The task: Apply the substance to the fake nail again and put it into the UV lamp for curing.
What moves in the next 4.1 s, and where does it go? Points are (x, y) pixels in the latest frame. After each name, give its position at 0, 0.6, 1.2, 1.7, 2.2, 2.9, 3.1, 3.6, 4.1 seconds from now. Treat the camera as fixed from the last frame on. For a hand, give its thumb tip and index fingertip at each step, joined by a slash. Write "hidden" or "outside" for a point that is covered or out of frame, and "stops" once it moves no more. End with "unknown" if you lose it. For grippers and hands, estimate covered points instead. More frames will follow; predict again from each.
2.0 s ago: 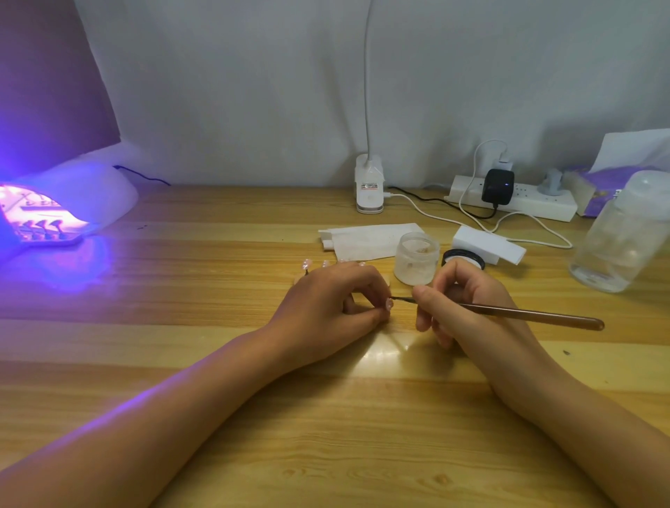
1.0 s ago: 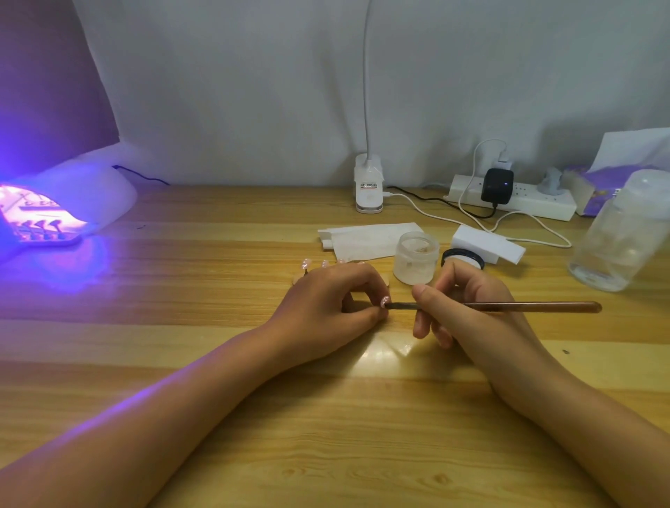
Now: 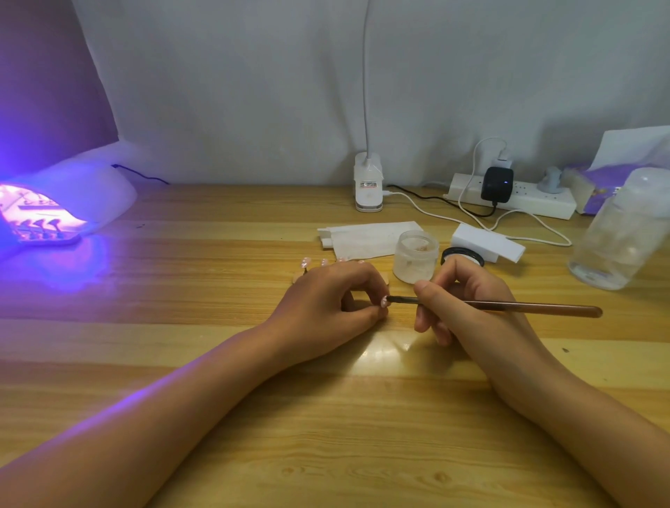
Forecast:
thin brown nail brush: (495, 306) (495, 312) (488, 316) (488, 315) (487, 317) (489, 316) (490, 314) (497, 306) (498, 298)
right hand: (412, 281)/(422, 295) (408, 288)/(422, 292) (402, 298)/(414, 306) (403, 290)/(416, 299) (402, 298)/(415, 304) (402, 292)/(415, 301) (404, 300)/(415, 306) (415, 269)/(418, 279) (413, 280)/(426, 295)

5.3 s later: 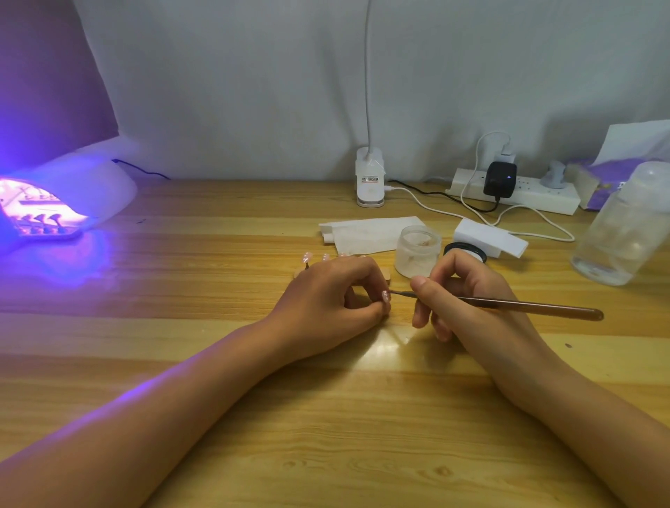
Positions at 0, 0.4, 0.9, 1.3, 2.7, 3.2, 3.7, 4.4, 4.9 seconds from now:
thin brown nail brush: (496, 304) (491, 310) (492, 308) (496, 308) (490, 319) (500, 314) (494, 315) (507, 305) (442, 323)
left hand: (389, 304)/(387, 302) (390, 306)/(389, 301) (388, 306)/(387, 300) (387, 305)/(388, 301) (388, 307)/(389, 299) (390, 307)/(389, 302) (387, 307)/(387, 301) (386, 304)/(385, 299) (401, 307)/(388, 276)
right hand: (410, 277)/(422, 289) (404, 288)/(416, 297) (405, 280)/(416, 290) (408, 293)/(421, 301) (397, 303)/(411, 295) (404, 301)/(417, 296) (398, 304)/(412, 302) (435, 249)/(430, 256) (387, 314)/(400, 267)

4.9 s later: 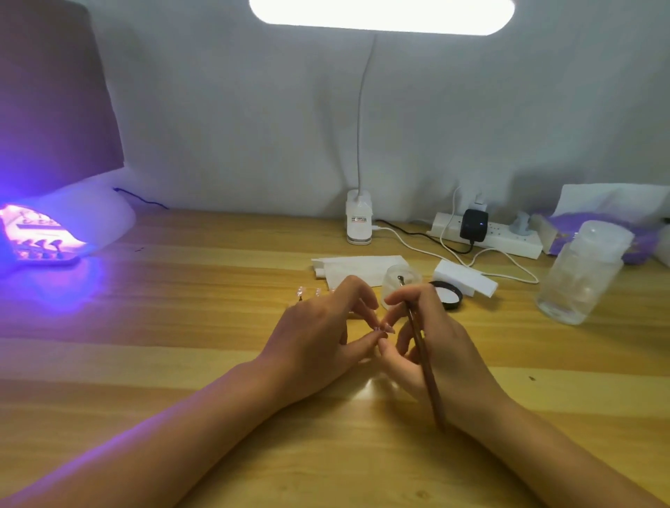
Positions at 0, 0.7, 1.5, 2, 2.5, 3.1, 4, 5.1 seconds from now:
thin brown nail brush: (422, 353) (426, 358) (433, 343) (468, 328) (478, 307) (474, 305) (530, 283) (462, 220)
small frosted jar: (400, 283) (400, 283) (400, 283) (400, 283) (400, 283) (400, 283) (432, 274) (423, 250)
black jar lid: (445, 294) (445, 294) (445, 294) (445, 294) (445, 294) (450, 292) (469, 268) (444, 233)
wooden nail holder strip: hidden hidden (364, 331) (372, 336) (391, 344) stops
pink fake nail on a metal stand: (383, 329) (389, 322) (405, 317) (406, 322) (429, 330) stops
left hand: (386, 338)/(374, 308) (385, 328)/(384, 296) (357, 337)/(355, 295) (365, 341)/(355, 301) (380, 293)/(370, 275) (405, 300)/(392, 271) (424, 270)/(427, 270) (433, 265)/(416, 240)
right hand: (373, 344)/(386, 301) (382, 331)/(395, 295) (393, 323)/(410, 289) (426, 297)/(442, 277) (443, 305)/(461, 282) (437, 302)/(470, 284) (471, 275)/(485, 242) (432, 200)/(427, 223)

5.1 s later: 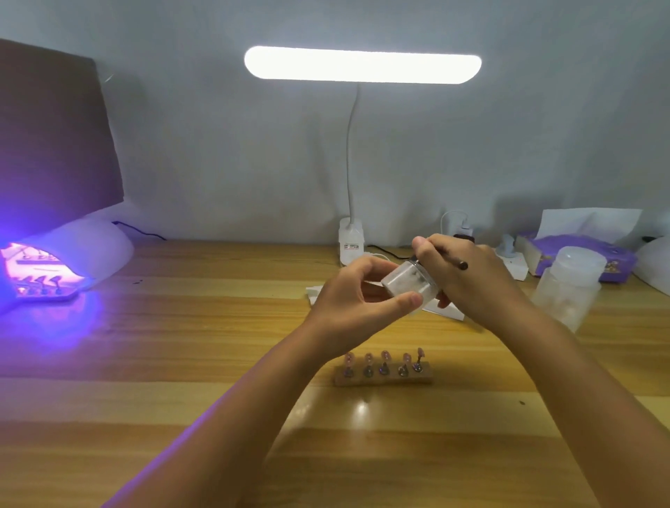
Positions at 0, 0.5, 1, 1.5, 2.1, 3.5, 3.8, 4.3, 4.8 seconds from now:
thin brown nail brush: (444, 255) (477, 257) (466, 267) (476, 263) (466, 265) (492, 262) (477, 259) (507, 255) (470, 256)
left hand: (418, 299)/(403, 274) (387, 273)/(394, 280) (405, 290)/(395, 272) (401, 285)/(393, 264) (408, 293)/(393, 266) (421, 296)/(399, 259) (431, 297)/(406, 256) (418, 285)/(403, 260) (428, 298)/(400, 257)
right hand: (415, 237)/(413, 257) (419, 254)/(404, 244) (415, 258)/(404, 259) (419, 261)/(404, 248) (413, 252)/(402, 257) (429, 269)/(409, 248) (418, 243)/(409, 261) (446, 258)/(422, 251) (414, 243)/(410, 266)

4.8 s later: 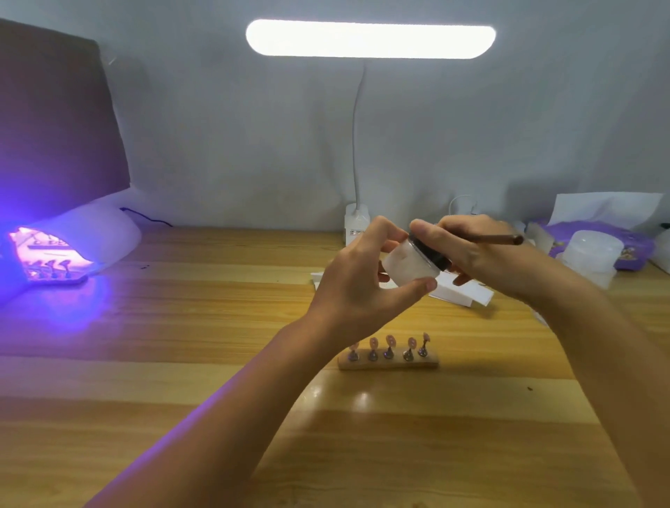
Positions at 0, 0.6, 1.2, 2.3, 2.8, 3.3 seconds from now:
thin brown nail brush: (479, 238) (437, 282) (411, 296) stops
small frosted jar: (410, 265) (349, 289) (353, 297) (350, 302) stops
black jar lid: (429, 251) (347, 272) (354, 281) stops
wooden nail holder strip: (388, 358) (388, 358) (388, 358) (373, 361) (603, 419) hidden
pink fake nail on a metal stand: (424, 345) (424, 345) (424, 345) (403, 333) (641, 392) hidden
left hand: (435, 281)/(406, 239) (363, 295)/(334, 263) (368, 306)/(342, 265) (328, 270)/(310, 265) (333, 278)/(320, 274) unknown
right hand: (421, 224)/(416, 250) (428, 265)/(410, 260) (425, 274)/(407, 267) (330, 369)/(426, 295) (549, 426)/outside unknown

